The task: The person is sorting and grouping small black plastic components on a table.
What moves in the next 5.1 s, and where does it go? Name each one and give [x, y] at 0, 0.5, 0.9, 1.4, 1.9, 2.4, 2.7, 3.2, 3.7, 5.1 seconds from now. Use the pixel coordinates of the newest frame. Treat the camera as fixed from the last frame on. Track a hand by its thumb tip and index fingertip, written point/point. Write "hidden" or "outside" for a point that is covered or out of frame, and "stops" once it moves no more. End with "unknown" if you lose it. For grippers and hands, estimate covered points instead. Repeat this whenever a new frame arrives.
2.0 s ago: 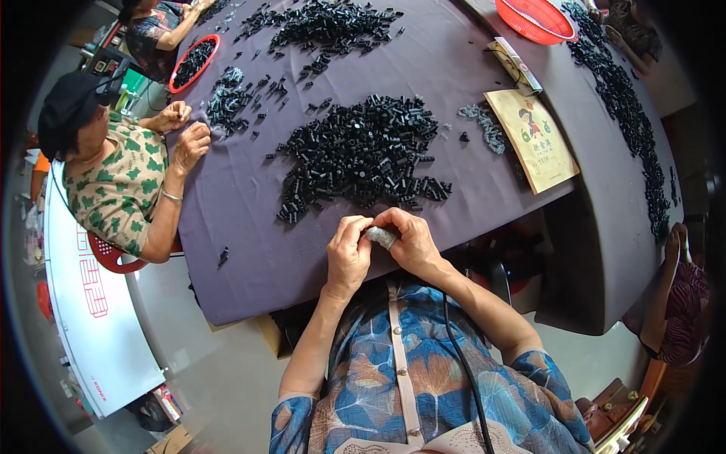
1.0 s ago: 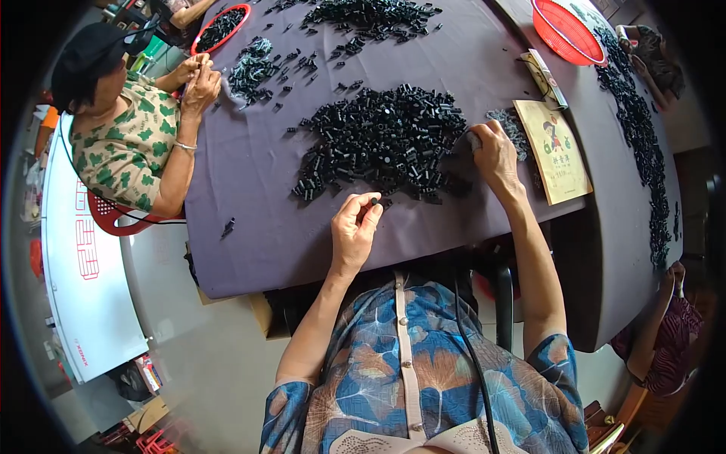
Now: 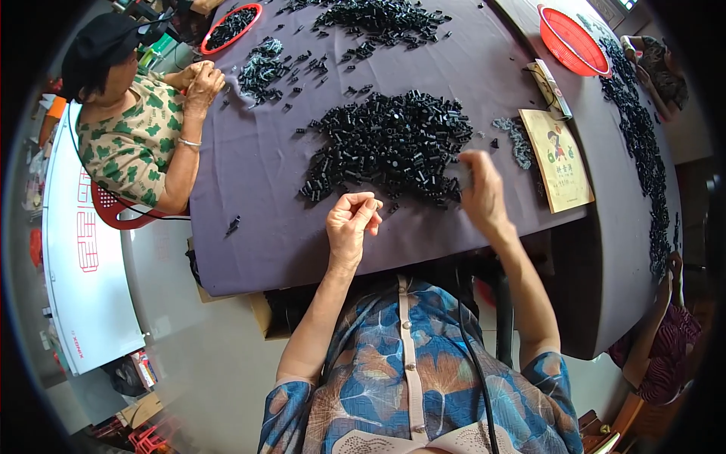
small black plastic component: [381, 209] [381, 210] hidden hidden hidden hidden [386, 229] [389, 226] [388, 224] [378, 223]
left hand: [370, 199]/[371, 195] [374, 198]/[372, 201] [382, 200]/[377, 204] [384, 204]/[379, 212] [389, 229]/[393, 228] [390, 234]/[391, 233] [378, 221]/[384, 221] [384, 220]/[390, 219] [380, 218]/[386, 217] [369, 219]/[376, 218]
right hand: [461, 166]/[461, 156] [400, 226]/[389, 209] [396, 224]/[392, 208] [394, 225]/[394, 211] [398, 243]/[397, 231] [407, 247]/[397, 233] [427, 240]/[416, 224] [430, 218]/[420, 198] [433, 226]/[420, 205] [418, 215]/[403, 196]

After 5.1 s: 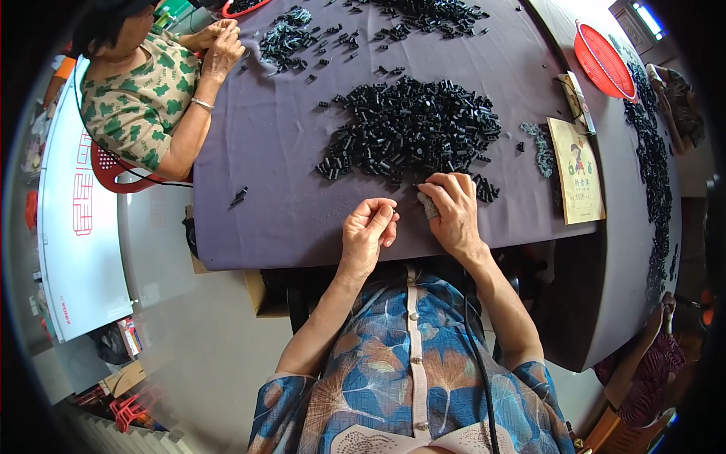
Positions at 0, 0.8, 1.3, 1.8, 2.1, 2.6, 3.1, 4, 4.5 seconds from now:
right hand: [434, 207]/[423, 185] [447, 213]/[436, 191] [437, 210]/[427, 187] [405, 176]/[406, 167] [429, 189]/[418, 170] [402, 179]/[397, 173] [403, 193]/[400, 185] [405, 220]/[401, 204] [407, 222]/[404, 207]

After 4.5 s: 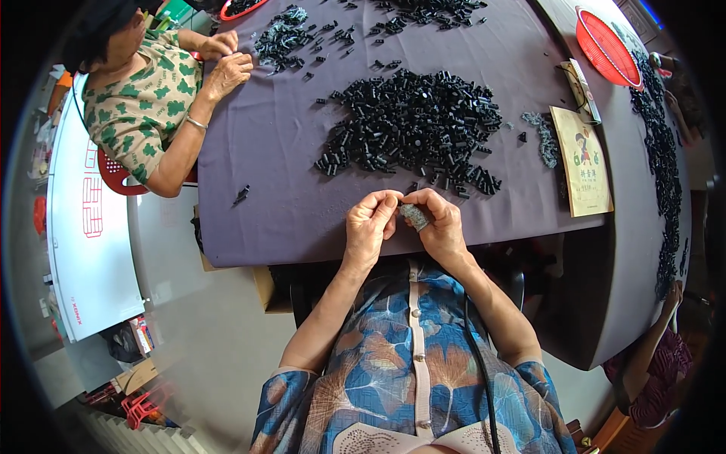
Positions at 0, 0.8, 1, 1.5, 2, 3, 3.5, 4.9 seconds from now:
small black plastic component: [400, 203] [401, 203] [401, 203] [401, 202] [405, 215] [408, 216] [410, 216] [402, 209]
left hand: [390, 195]/[400, 195] [395, 197]/[397, 187] [396, 202]/[396, 195] [396, 200]/[398, 194] [398, 206]/[395, 190] [400, 209]/[395, 190] [401, 210]/[397, 192] [393, 196]/[397, 186]
right hand: [411, 216]/[407, 201] [411, 214]/[407, 204] [411, 216]/[406, 208] [399, 217]/[408, 206] [391, 232]/[395, 204] [399, 226]/[398, 205] [400, 225]/[399, 206] [395, 222]/[395, 195]

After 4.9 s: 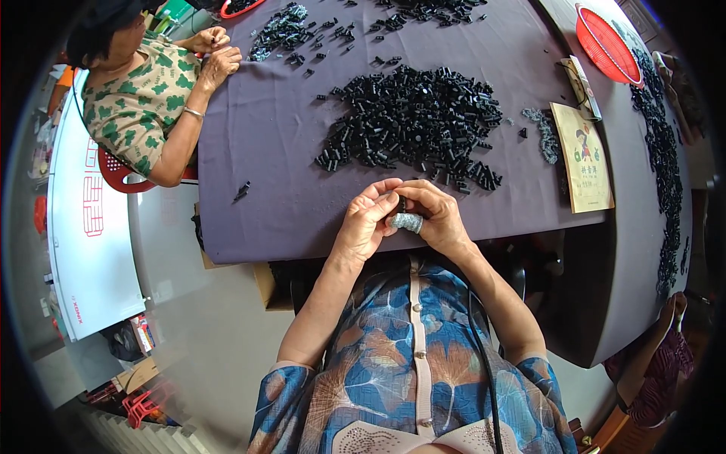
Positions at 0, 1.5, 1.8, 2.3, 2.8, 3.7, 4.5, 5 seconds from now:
left hand: [394, 192]/[397, 182] [369, 201]/[384, 208] [272, 230]/[286, 244] [274, 283]/[271, 279] [311, 251]/[308, 260] [383, 145]/[387, 136] [361, 179]/[357, 175] [378, 178]/[372, 165]
right hand: [395, 218]/[395, 191] [400, 213]/[402, 187] [404, 212]/[401, 190] [415, 207]/[404, 190] [404, 211]/[402, 193] stops

